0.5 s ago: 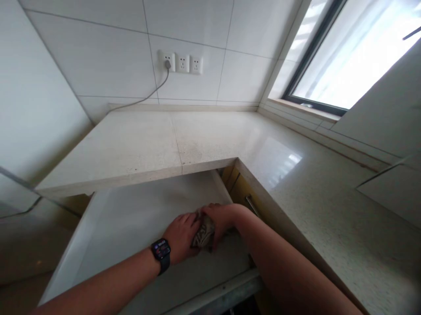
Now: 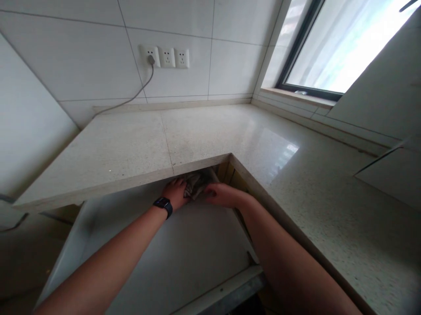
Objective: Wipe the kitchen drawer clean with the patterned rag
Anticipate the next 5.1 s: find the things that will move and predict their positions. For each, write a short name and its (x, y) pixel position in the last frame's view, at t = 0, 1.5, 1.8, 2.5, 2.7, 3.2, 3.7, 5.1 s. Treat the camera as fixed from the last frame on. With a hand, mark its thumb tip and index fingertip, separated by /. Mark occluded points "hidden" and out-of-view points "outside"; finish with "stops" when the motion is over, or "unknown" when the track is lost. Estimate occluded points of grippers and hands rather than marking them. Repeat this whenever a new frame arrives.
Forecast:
brown patterned rag: (193, 186) (206, 251) (205, 233) (179, 268) (173, 228) (164, 260) (150, 228) (124, 205)
left hand: (190, 200)/(190, 188) (207, 270)/(209, 232) (204, 244)/(200, 219) (177, 295)/(174, 258) (171, 246)/(166, 225) (159, 284)/(161, 246) (148, 244)/(145, 220) outside/(158, 312)
right hand: (207, 202)/(205, 195) (219, 256)/(205, 237) unknown

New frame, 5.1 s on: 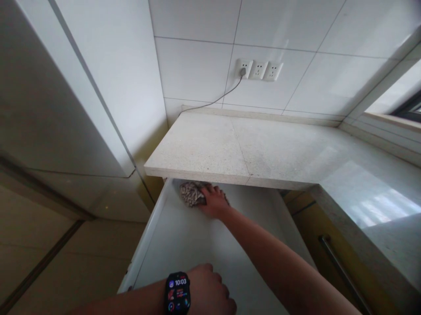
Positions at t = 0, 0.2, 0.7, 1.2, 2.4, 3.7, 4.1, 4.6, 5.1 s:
brown patterned rag: (193, 193) (168, 241) (198, 206) (222, 223) (221, 249) (228, 228) (225, 234) (220, 248) (263, 299)
left hand: outside/(220, 314) outside outside/(211, 303) outside/(231, 307) (222, 240)/(218, 246) (216, 225)/(214, 231) (216, 227)/(217, 228) (219, 239)/(224, 228) outside/(263, 288)
right hand: (200, 208)/(200, 191) (184, 254)/(171, 230) (207, 222)/(204, 204) (236, 236)/(226, 216) (234, 259)/(223, 234) (242, 242)/(232, 217) (237, 244)/(226, 221) (236, 264)/(219, 233) (263, 210)/(260, 208)

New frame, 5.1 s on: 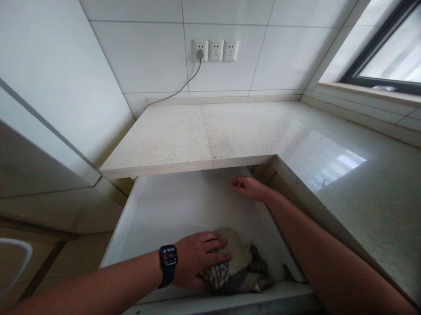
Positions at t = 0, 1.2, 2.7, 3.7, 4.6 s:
brown patterned rag: (232, 264) (209, 201) (217, 196) (225, 181) (223, 231)
left hand: (210, 292)/(231, 255) (208, 220)/(214, 201) (206, 213)/(214, 195) (218, 195)/(221, 178) (211, 237)/(224, 218)
right hand: (232, 188)/(231, 187) (212, 214)/(215, 214) (234, 223)/(233, 221) (236, 242)/(229, 228) (227, 227)/(211, 205)

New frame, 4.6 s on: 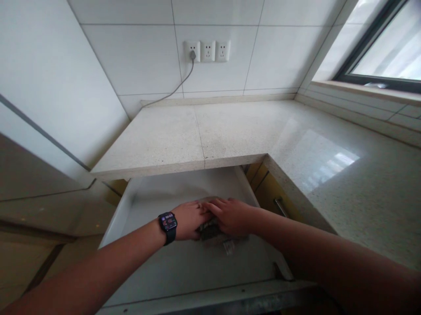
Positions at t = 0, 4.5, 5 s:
brown patterned rag: (214, 230) (160, 243) (207, 207)
right hand: (217, 226)/(203, 205) (173, 260)/(148, 250) (215, 220)/(205, 202)

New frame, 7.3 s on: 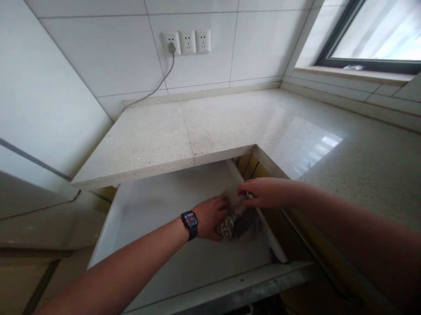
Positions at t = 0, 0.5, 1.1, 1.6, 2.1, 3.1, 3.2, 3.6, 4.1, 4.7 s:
brown patterned rag: (236, 220) (236, 212) (232, 209) (228, 186) (234, 209) (224, 172) (228, 176) (246, 233) (237, 212) (218, 171)
left hand: (221, 240)/(228, 216) (225, 206)/(237, 203) (225, 223)/(236, 205) (220, 200)/(224, 187) (230, 228)/(232, 209) (216, 181)/(214, 170) (220, 189)/(218, 178) (239, 257)/(240, 226) (237, 226)/(246, 200) (217, 182)/(215, 167)
right hand: (245, 205)/(241, 198) (244, 207)/(241, 203) (240, 203)/(235, 201) (240, 207)/(234, 204) (240, 205)/(236, 203) (244, 213)/(235, 205) (244, 214)/(236, 206) (242, 213)/(236, 207) (241, 209)/(237, 205) (242, 206)/(236, 200)

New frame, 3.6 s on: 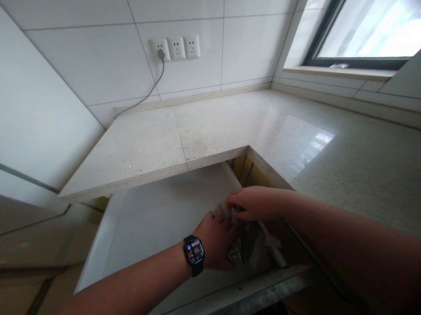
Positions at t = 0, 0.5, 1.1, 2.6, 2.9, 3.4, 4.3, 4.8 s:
brown patterned rag: (243, 238) (234, 216) (213, 174) (237, 232) (212, 186) (211, 227) (165, 195) (123, 258)
left hand: (237, 263)/(237, 230) (234, 231)/(242, 202) (213, 186)/(210, 170) (228, 254)/(242, 225) (208, 204)/(211, 185) (202, 258)/(213, 224) outside outside
right hand: (237, 217)/(231, 212) (236, 213)/(232, 209) (237, 210)/(231, 204) (237, 212)/(232, 208) (238, 212)/(231, 207) (227, 224)/(217, 213) (156, 215)/(146, 197) (129, 274)/(107, 272)

